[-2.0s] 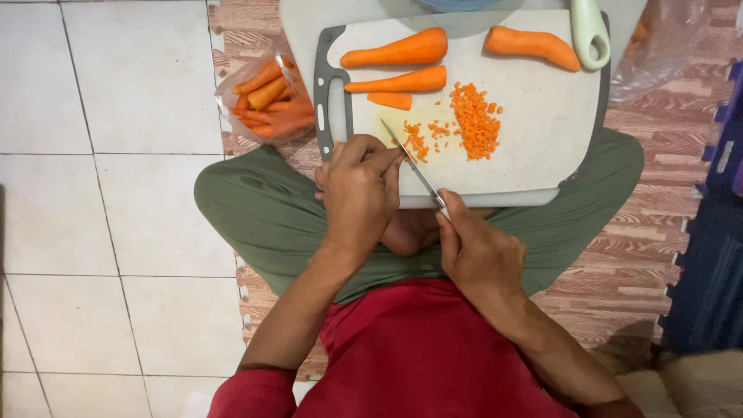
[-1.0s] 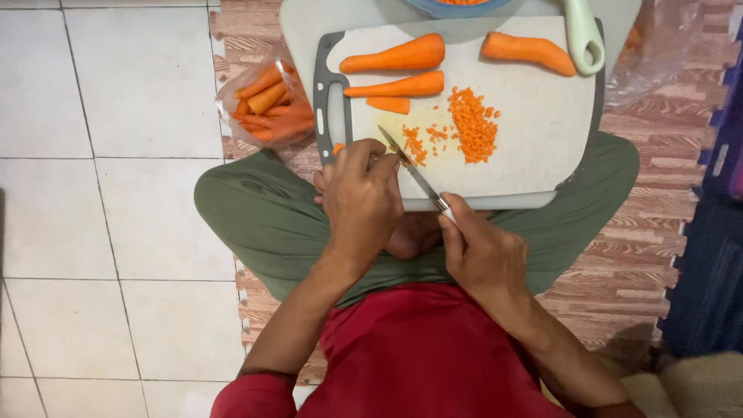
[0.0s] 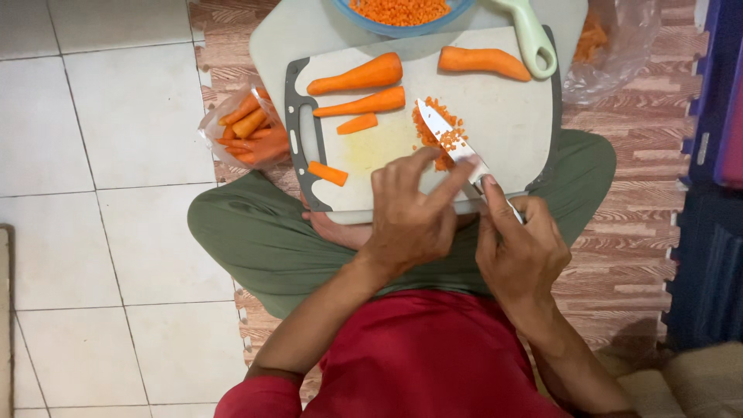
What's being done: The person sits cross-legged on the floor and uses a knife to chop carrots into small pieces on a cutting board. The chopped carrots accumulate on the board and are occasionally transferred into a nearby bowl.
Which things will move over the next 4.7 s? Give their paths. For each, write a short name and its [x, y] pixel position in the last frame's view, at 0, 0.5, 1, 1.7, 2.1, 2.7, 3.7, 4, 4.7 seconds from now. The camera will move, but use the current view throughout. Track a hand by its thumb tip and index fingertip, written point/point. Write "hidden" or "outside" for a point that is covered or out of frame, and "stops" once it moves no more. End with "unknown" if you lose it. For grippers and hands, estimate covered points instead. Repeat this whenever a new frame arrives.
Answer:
white-handled knife: [468, 160] [490, 188] [496, 201] [484, 196] [483, 212] [427, 188] [460, 170] [458, 173] [451, 179]
rectangular carrot slice: [327, 173] [327, 173] [327, 173] [327, 173] [327, 173] [327, 173] [327, 173] [327, 173] [351, 170]
pile of diced carrot: [439, 130] [439, 130] [439, 130] [439, 130] [439, 130] [439, 130] [473, 127] stops
left hand: [447, 191]/[471, 161] [433, 187]/[465, 138] [415, 163]/[434, 126] [453, 179]/[465, 135] [435, 155]/[448, 132] [402, 138]/[403, 130] [419, 158]/[417, 153] [408, 165]/[414, 132] [367, 185]/[350, 160]
right hand: [489, 204]/[488, 184] [510, 223]/[504, 203] [508, 250]/[517, 216] [504, 229]/[497, 206] [499, 260]/[500, 228] [438, 230]/[441, 197] [464, 213]/[472, 180] [464, 214]/[469, 181] [460, 222]/[463, 193]

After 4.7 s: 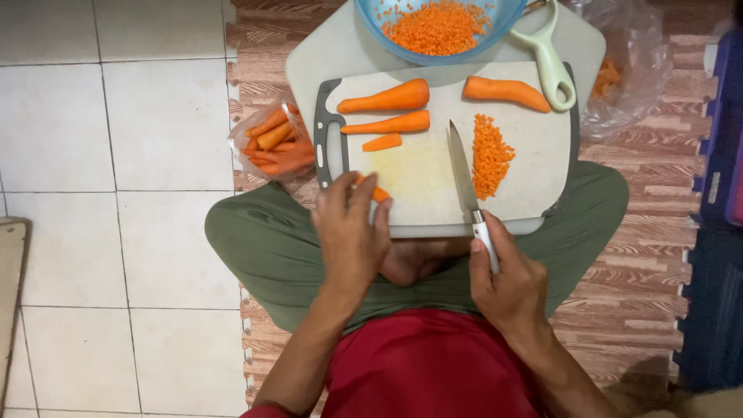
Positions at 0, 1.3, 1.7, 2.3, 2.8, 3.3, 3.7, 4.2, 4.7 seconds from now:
white-handled knife: [471, 202] [449, 225] [449, 223] [508, 187] [527, 224] [511, 227] [477, 220] [517, 213] [466, 224]
rectangular carrot slice: [371, 188] [420, 178] [420, 174] [419, 166] [421, 167] [423, 168] [425, 168] [418, 160] [418, 160]
left hand: [389, 202]/[375, 178] [420, 195]/[420, 178] [421, 190]/[419, 179] [515, 243]/[519, 183] [502, 197]/[506, 149] [457, 157]/[467, 143] [423, 171]/[423, 155] [444, 195]/[481, 146] [400, 172]/[405, 168]
right hand: [478, 244]/[482, 216] [466, 265]/[466, 231] [469, 263]/[466, 230] [527, 242]/[525, 206] [541, 265]/[546, 239] [524, 270]/[529, 242] [487, 256]/[492, 228] [521, 255]/[532, 230] [479, 260]/[483, 232]

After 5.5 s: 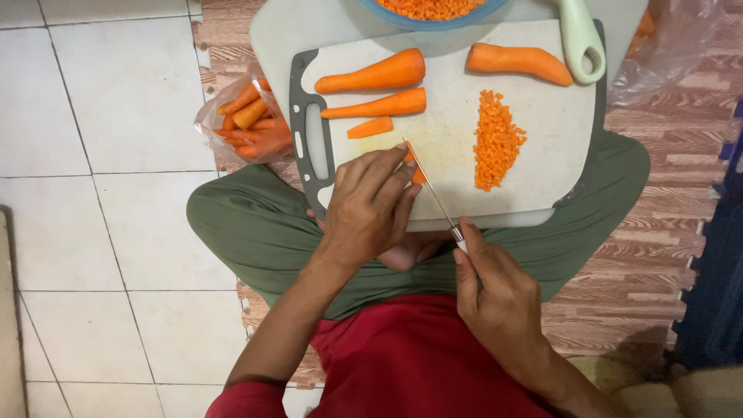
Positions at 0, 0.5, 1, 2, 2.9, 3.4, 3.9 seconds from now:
right hand: [460, 254]/[465, 222] [457, 255]/[462, 222] [458, 250]/[459, 217] [455, 247]/[456, 221] [451, 238]/[454, 211] [451, 246]/[453, 218] [444, 239]/[447, 211]

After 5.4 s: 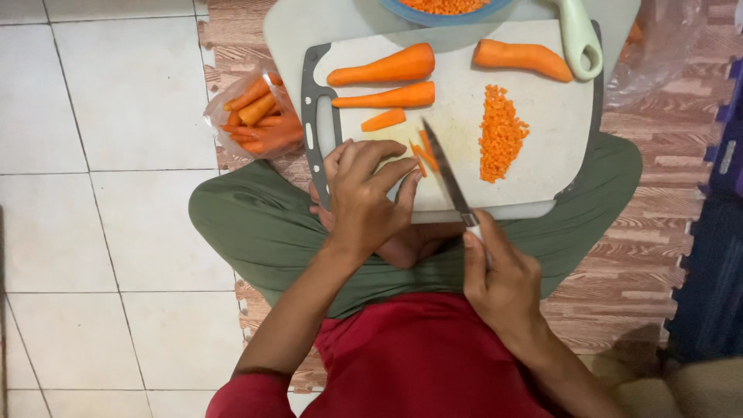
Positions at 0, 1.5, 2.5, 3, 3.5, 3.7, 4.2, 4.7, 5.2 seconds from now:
white-handled knife: [459, 200] [482, 192] [466, 202] [477, 206] [492, 199] [493, 194] [481, 191] stops
rectangular carrot slice: [424, 156] [415, 167] [415, 167] [415, 167] [428, 167] [434, 166] [440, 152] [444, 148] [449, 147]
short tapered carrot slice: [383, 120] [391, 122] [379, 147] stops
left hand: [418, 170]/[416, 163] [383, 132]/[384, 115] [405, 185]/[403, 168] [421, 178]/[429, 177] [425, 171]/[418, 160] [423, 166]/[424, 164] [432, 160]/[428, 141] [435, 155]/[428, 145] [440, 154]/[436, 145]
right hand: [473, 238]/[470, 210] [490, 231]/[497, 206] [492, 231]/[491, 217] [497, 236]/[501, 221] [503, 230]/[513, 212] [502, 231]/[512, 209] [492, 225]/[498, 201] [483, 226]/[490, 202] [485, 227]/[490, 203]

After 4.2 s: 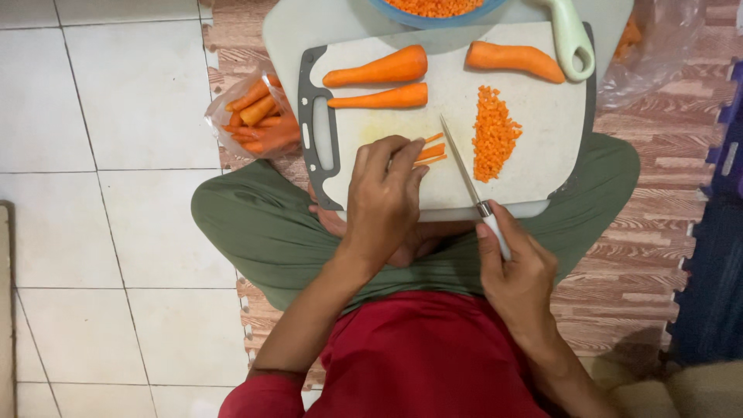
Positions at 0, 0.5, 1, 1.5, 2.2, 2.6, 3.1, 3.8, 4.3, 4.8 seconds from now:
white-handled knife: [474, 192] [467, 193] [468, 194] [465, 192] [459, 189] [462, 194] [457, 186] [457, 193] stops
left hand: [425, 161]/[421, 142] [427, 156]/[421, 147] [433, 155]/[429, 146] [431, 153]/[429, 145] [430, 154]/[432, 146] [431, 154]/[431, 146] [432, 154]/[431, 150] [430, 152]/[431, 150] [446, 167]/[427, 134] [426, 156]/[422, 150]
right hand: [485, 226]/[490, 202] [476, 226]/[482, 203] [477, 228]/[483, 204] [478, 226]/[480, 204] [470, 223]/[474, 205] [475, 229]/[476, 210] [467, 217]/[469, 199] [470, 229]/[472, 208] [468, 223]/[469, 203] [471, 227]/[474, 208]

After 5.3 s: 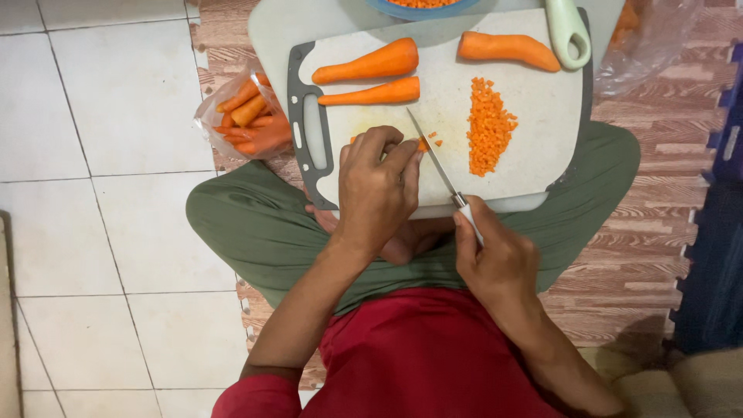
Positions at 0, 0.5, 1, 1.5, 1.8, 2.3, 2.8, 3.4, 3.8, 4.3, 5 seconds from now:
white-handled knife: [449, 185] [448, 188] [447, 186] [443, 187] [444, 187] [444, 192] [442, 185] [433, 184] [437, 196] [433, 189] [438, 193]
rectangular carrot slice: [420, 146] [420, 148] [418, 147] [414, 152] [407, 154] [413, 151] [411, 152] [409, 154] stops
left hand: [418, 151]/[415, 146] [417, 153]/[417, 146] [415, 153]/[415, 150] [425, 160]/[415, 143] [417, 162]/[403, 145] [407, 156]/[406, 154] [405, 157]/[405, 156] [405, 157]/[405, 158] [403, 157]/[405, 156] [410, 162]/[404, 151] [401, 164]/[399, 159]
right hand: [459, 219]/[463, 199] [460, 221]/[464, 201] [460, 219]/[460, 200] [452, 219]/[456, 201] [453, 219]/[454, 202] [452, 224]/[454, 204] [453, 218]/[453, 201] [443, 214]/[445, 195] [447, 227]/[449, 207] [443, 219]/[447, 199] [450, 223]/[447, 206]

